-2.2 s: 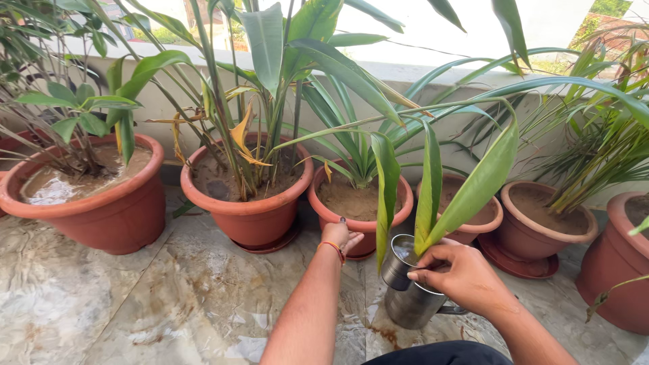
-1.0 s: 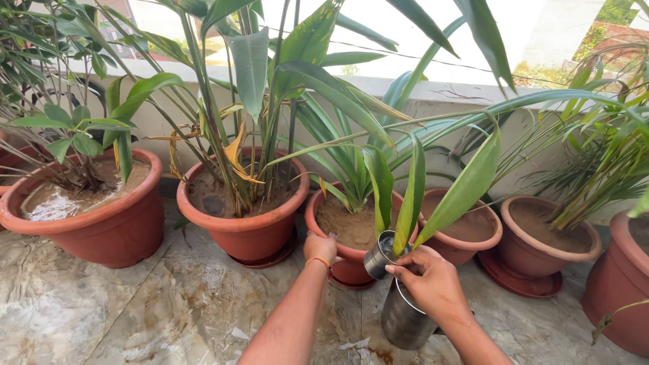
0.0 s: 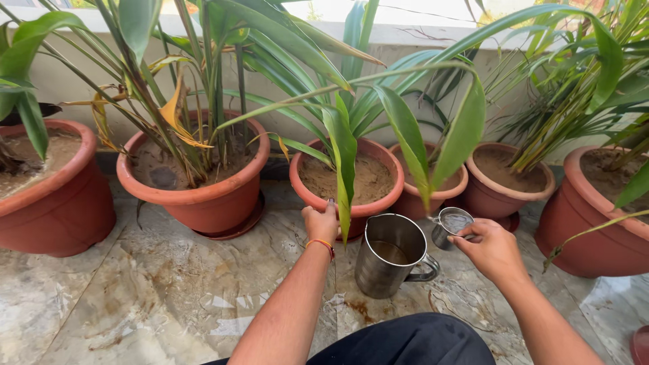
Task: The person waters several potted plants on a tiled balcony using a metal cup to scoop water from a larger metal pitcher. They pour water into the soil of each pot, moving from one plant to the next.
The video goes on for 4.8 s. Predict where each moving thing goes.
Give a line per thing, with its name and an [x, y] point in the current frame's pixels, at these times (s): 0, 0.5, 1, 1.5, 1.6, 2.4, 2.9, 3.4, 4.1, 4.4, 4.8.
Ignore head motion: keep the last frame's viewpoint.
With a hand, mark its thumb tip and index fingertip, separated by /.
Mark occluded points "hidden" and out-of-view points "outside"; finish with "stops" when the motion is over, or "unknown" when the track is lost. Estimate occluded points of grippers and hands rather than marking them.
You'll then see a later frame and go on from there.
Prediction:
small steel cup: [450, 228] [440, 262] hidden hidden hidden hidden hidden hidden hidden hidden hidden
large steel pitcher with handle: [389, 257] [406, 245] [445, 237] [457, 229] stops
terracotta pot with long strap-leaved plant: [347, 185] [344, 184] [344, 184] [352, 176] [353, 174] [357, 200] [353, 197] [353, 196] [361, 211] [366, 221] [369, 222]
left hand: [332, 196]/[321, 204] [389, 236]/[388, 234] [426, 232]/[407, 224] [304, 173]/[300, 184] [306, 176]/[300, 187] [326, 214]/[330, 220] [324, 206]/[326, 215] [321, 205]/[327, 217] [330, 226]/[339, 234] [338, 236]/[344, 242] [343, 240]/[343, 241]
right hand: [452, 241]/[462, 238] [446, 267]/[446, 257] [480, 216]/[481, 214] [350, 213]/[352, 205] [355, 218]/[355, 211] [389, 239]/[383, 230] [385, 231]/[380, 228] [377, 223]/[375, 220] [394, 249]/[383, 241] [402, 262]/[395, 254] [398, 259]/[400, 247]

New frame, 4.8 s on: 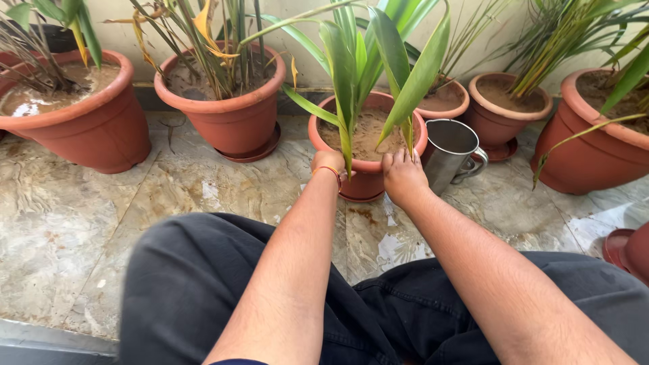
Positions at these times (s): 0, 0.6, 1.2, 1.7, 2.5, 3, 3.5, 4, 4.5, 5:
small steel cup: hidden hidden hidden hidden [479, 181] [467, 183] [481, 204] [441, 221] [452, 231] [442, 222]
terracotta pot with long strap-leaved plant: [367, 140] [367, 140] [365, 137] [362, 145] [374, 155] [376, 156] [377, 152] [384, 167] stops
left hand: [344, 154]/[344, 157] [339, 154]/[344, 157] [340, 148]/[344, 155] [340, 159]/[344, 163] [330, 154]/[310, 137] [331, 156]/[312, 139] [351, 168]/[316, 155] [304, 121]/[303, 123] [314, 139]/[308, 135] [334, 181]/[319, 141]
right hand: [392, 171]/[394, 161] [393, 170]/[394, 163] [394, 168]/[391, 157] [395, 174]/[389, 168] [476, 187]/[485, 174] [466, 189]/[472, 186] [481, 216]/[495, 216] [438, 232]/[452, 230] [449, 228]/[464, 219] [429, 147]/[442, 127]

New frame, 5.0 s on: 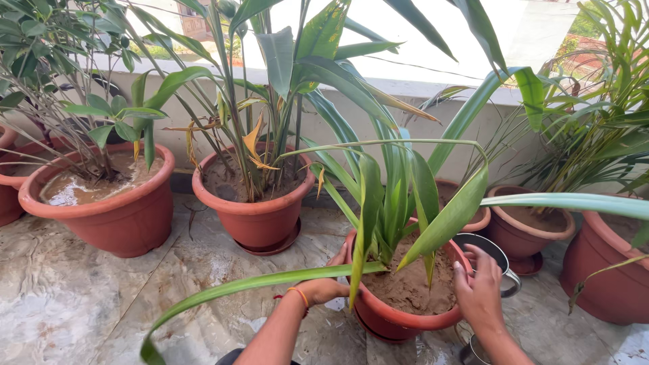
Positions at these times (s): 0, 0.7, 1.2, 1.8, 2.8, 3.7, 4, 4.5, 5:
small steel cup: [474, 352] [474, 352] [474, 352] [474, 352] [474, 352] [474, 352] [471, 341] [480, 329] [471, 284]
terracotta pot with long strap-leaved plant: [408, 281] [409, 281] [402, 279] [406, 279] [401, 268] stops
left hand: [358, 293]/[342, 245] [335, 189]/[342, 197] [298, 221]/[309, 223] [295, 234]/[282, 221] [349, 259]/[351, 244] [340, 257]/[344, 249] [347, 266]/[337, 251] [347, 270]/[339, 248] [358, 257]/[358, 246]
right hand: [458, 267]/[470, 247] [463, 273]/[458, 255] [460, 267]/[462, 245] [459, 263]/[462, 244] [414, 175]/[408, 171] [447, 267]/[448, 257] [458, 335]/[489, 315] [468, 337]/[488, 312] [452, 299]/[470, 263]

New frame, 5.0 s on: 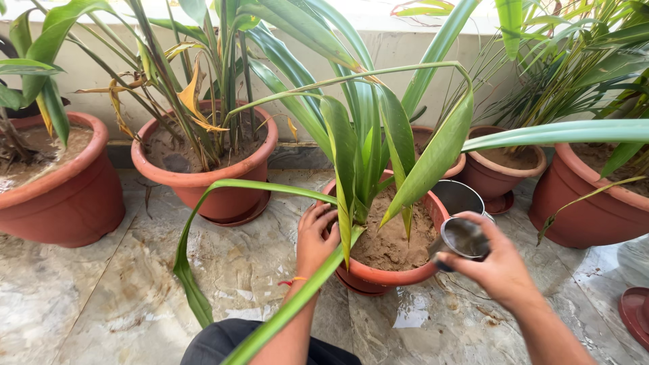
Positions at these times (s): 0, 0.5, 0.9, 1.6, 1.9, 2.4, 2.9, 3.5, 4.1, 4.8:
small steel cup: [458, 242] [416, 225] [393, 213] [395, 214] [409, 213] [420, 218] [425, 216] [441, 201] [436, 206] [452, 202]
left hand: [336, 225]/[336, 212] [361, 225]/[356, 207] [372, 222]/[352, 192] [366, 210]/[359, 200] [351, 204]/[350, 199] [317, 219]/[317, 211] [374, 270]/[369, 288] [412, 243]/[399, 212] [401, 219]/[404, 221] [407, 246]/[395, 221]
right hand: [439, 259]/[455, 220] [402, 242]/[419, 204] [392, 233]/[400, 195] [386, 223]/[406, 188] [401, 226]/[418, 206] [406, 225]/[429, 202] [411, 228]/[426, 195] [425, 221]/[440, 184] [422, 219]/[432, 188] [437, 219]/[450, 186]

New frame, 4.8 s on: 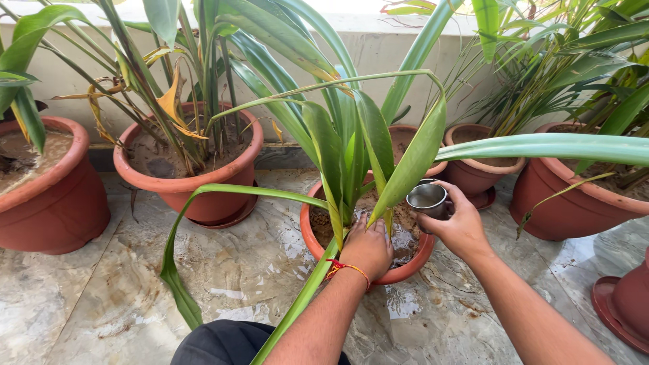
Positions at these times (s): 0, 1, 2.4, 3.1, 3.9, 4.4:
small steel cup: [429, 203] [411, 206] [412, 202] [406, 205] [406, 218] [394, 219]
left hand: [389, 243]/[378, 219] [395, 247]/[378, 215] [391, 244]/[382, 235] [393, 245]/[383, 244] [394, 253]/[381, 239] [392, 254]/[379, 240]
right hand: [416, 218]/[429, 184] [392, 211]/[413, 188] [396, 206]/[421, 184] [393, 212]/[416, 185] [396, 238]/[405, 198] [384, 237]/[392, 194]

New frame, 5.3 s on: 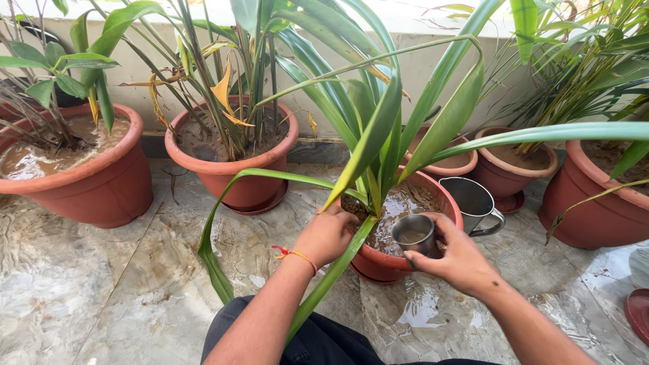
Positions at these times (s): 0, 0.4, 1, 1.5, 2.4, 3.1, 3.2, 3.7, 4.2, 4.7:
small steel cup: [416, 236] [381, 212] [368, 195] [400, 211] [478, 209] [476, 201] [476, 200] [475, 195] [460, 227] [446, 189]
left hand: [348, 232]/[354, 223] [347, 225]/[346, 197] [348, 224]/[343, 199] [342, 217]/[342, 214] [417, 236]/[416, 220] [413, 241]/[407, 219] [413, 240]/[407, 220] [415, 241]/[408, 219] [415, 242]/[415, 230] [390, 199]/[369, 176]
right hand: [409, 257]/[417, 219] [371, 229]/[390, 192] [355, 206]/[383, 177] [388, 226]/[411, 194] [464, 225]/[488, 191] [425, 181]/[438, 166] [427, 181]/[439, 163] [464, 209]/[486, 178] [446, 239]/[466, 210] [432, 207]/[454, 164]

